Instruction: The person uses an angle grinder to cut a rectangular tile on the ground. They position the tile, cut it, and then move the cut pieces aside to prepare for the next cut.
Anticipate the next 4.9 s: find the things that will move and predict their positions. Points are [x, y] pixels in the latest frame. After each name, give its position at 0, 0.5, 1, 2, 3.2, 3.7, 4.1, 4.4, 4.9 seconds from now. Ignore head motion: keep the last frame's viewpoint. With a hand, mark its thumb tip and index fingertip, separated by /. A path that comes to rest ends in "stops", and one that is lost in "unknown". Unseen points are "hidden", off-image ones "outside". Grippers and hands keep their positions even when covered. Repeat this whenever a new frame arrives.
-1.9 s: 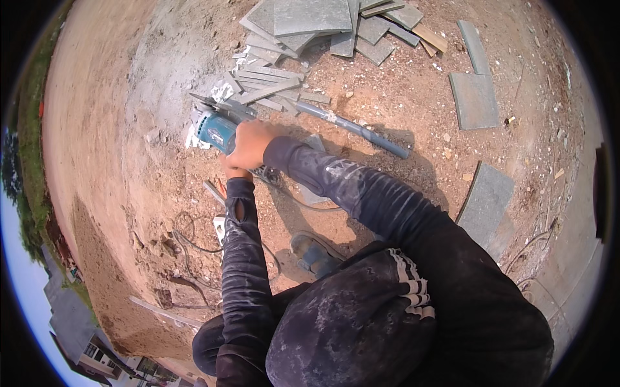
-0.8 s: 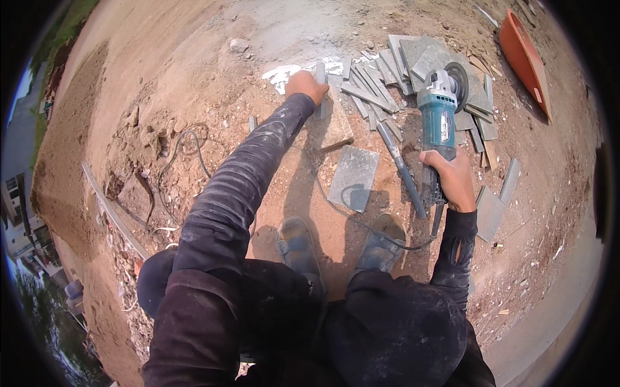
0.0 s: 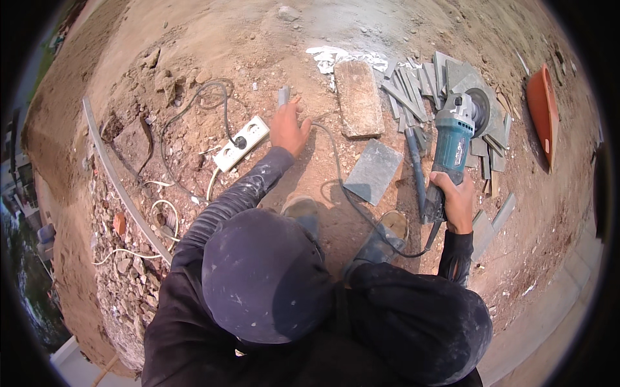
teal angle grinder: [452, 150] [446, 132] [446, 133] [451, 151] [430, 154] [414, 107] stops
narrow gray tile strip: [284, 98] [284, 98] [284, 98] [283, 101] [271, 88] [269, 90] stops
left hand: [313, 117]/[302, 117] [417, 209]/[409, 163] [410, 200]/[411, 164] [286, 117]/[272, 118] [270, 105]/[259, 103] [268, 105]/[257, 96] stops
right hand: [435, 173]/[439, 169] [424, 150]/[428, 147] [424, 149]/[431, 145] [430, 175]/[437, 168] [426, 178]/[447, 163] [413, 132]/[436, 117] [408, 133]/[434, 121] [407, 134]/[434, 121] [415, 134]/[434, 121]

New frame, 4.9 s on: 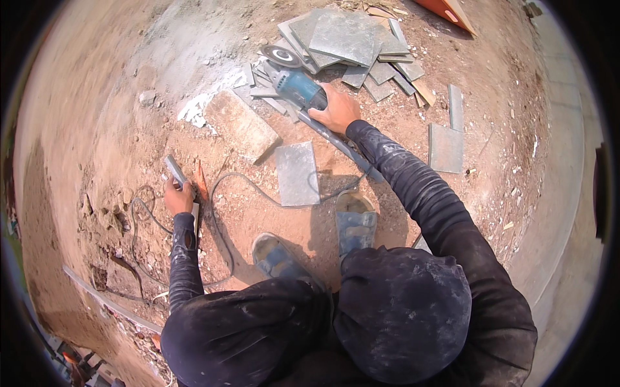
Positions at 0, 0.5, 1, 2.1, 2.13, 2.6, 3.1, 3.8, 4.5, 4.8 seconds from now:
large rectangular gray tile: [422, 245] [422, 245] [422, 245] [422, 245] [422, 245] [443, 244] [444, 246] [438, 242] [440, 217] [455, 209]
left hand: [186, 182]/[173, 177] [180, 183]/[168, 176] [173, 180]/[161, 174] [171, 180]/[160, 173] [168, 180]/[157, 173] [168, 168]/[160, 161] [170, 169]/[163, 163] [170, 165]/[162, 158] [174, 168]/[166, 160] [172, 175]/[165, 166]
right hand: [313, 111]/[323, 85] [308, 105]/[320, 81] [309, 108]/[324, 84] [447, 161]/[466, 159] [451, 165]/[469, 163] [415, 261]/[441, 267] [416, 264]/[441, 272] [396, 272]/[398, 278] [418, 229]/[406, 238] [429, 216]/[421, 215]

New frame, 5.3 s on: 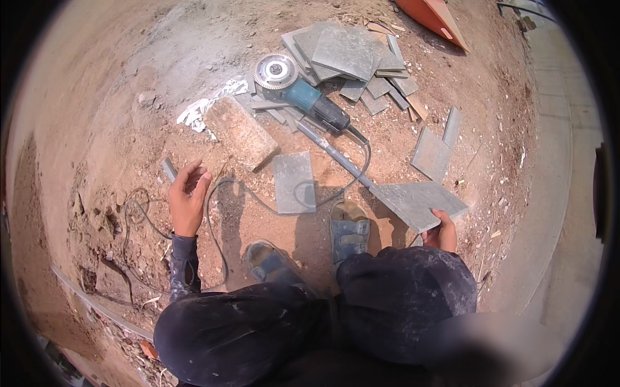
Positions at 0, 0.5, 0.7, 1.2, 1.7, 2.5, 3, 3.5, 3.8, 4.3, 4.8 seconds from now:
teal angle grinder: [303, 96] [303, 96] [303, 96] [300, 100] [393, 173] [399, 173] [402, 153] stops
large rectangular gray tile: [418, 203] [290, 160] [232, 169] [218, 182] [242, 143] [252, 126] [250, 124] [248, 128] [245, 129] [255, 121] [256, 116]
square gray tile: [345, 51] [345, 51] [345, 51] [345, 51] [345, 51] [345, 51] [341, 49] [337, 57] [316, 76] [313, 70] [320, 70]
left hand: [206, 176]/[199, 164] [247, 212]/[263, 193] [207, 232]/[207, 208] [197, 237]/[198, 220] [202, 175]/[210, 170] [194, 157]/[207, 159] [195, 159]/[207, 161] [193, 161]/[205, 162] [193, 161]/[204, 164] [198, 151]/[208, 160] [208, 139]/[216, 152]
right hand: [434, 206]/[430, 205] [301, 191]/[299, 195] [270, 197]/[268, 181] [314, 123]/[324, 103] [385, 193]/[399, 179] [397, 178]/[413, 167] [349, 64]/[350, 76] [338, 85]/[342, 88] [322, 103]/[331, 99] [322, 92]/[328, 97] [368, 109]/[373, 104]

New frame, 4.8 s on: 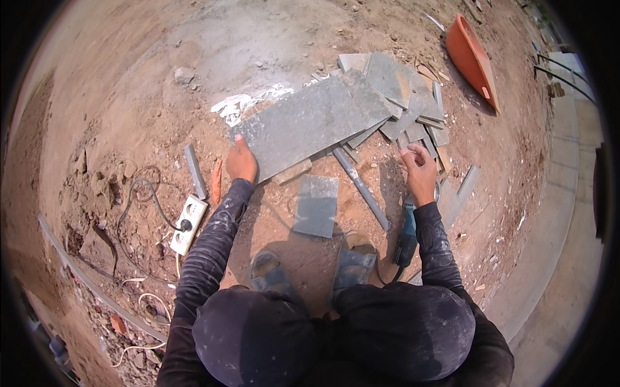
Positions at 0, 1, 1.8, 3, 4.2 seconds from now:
teal angle grinder: [408, 227] [412, 219] [496, 168] [276, 143] [292, 140]
large rectangular gray tile: [294, 127] [305, 122] [308, 116] [329, 116] [329, 116]
left hand: [240, 135]/[242, 149] [263, 143]/[243, 137] [265, 144]/[242, 134] [281, 212]/[288, 204] [308, 210]/[306, 191]
right hand: [404, 153]/[408, 149] [397, 235]/[417, 229] [475, 192]/[460, 175] [269, 183]/[289, 158] [287, 180]/[309, 153]

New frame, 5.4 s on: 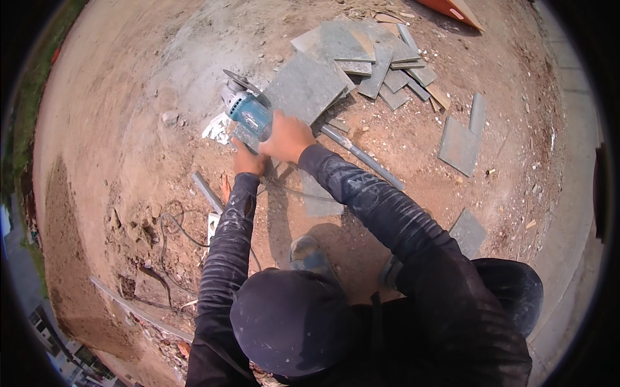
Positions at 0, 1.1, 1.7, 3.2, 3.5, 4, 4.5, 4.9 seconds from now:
teal angle grinder: [251, 115] [255, 111] [255, 111] [257, 116] [263, 118] [264, 123] [270, 125] [274, 128]
right hand: [265, 146]/[280, 123] [269, 140]/[284, 118] [269, 140]/[284, 117] [271, 151]/[288, 123] [275, 151]/[291, 124] [276, 153]/[294, 129] [280, 156]/[300, 133] [287, 160]/[303, 136]

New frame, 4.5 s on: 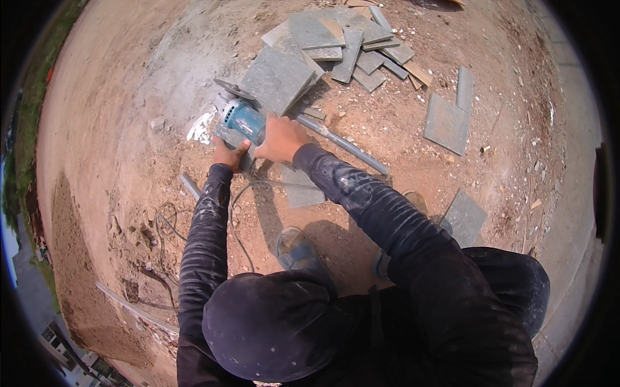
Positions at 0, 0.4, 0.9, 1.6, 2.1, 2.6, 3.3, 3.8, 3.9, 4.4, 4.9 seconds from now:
teal angle grinder: [244, 120] [248, 122] [251, 127] [260, 132] [264, 135] [266, 139] [277, 146] [278, 146] [278, 146] [274, 143] [273, 139]
right hand: [255, 150]/[275, 126] [262, 153]/[279, 128] [269, 158]/[283, 133] [276, 163]/[291, 139] [280, 167]/[294, 142] [288, 170]/[297, 145] [295, 178]/[308, 150] [296, 178]/[310, 153] [296, 176]/[311, 153] [294, 175]/[306, 150] [291, 171]/[303, 147]

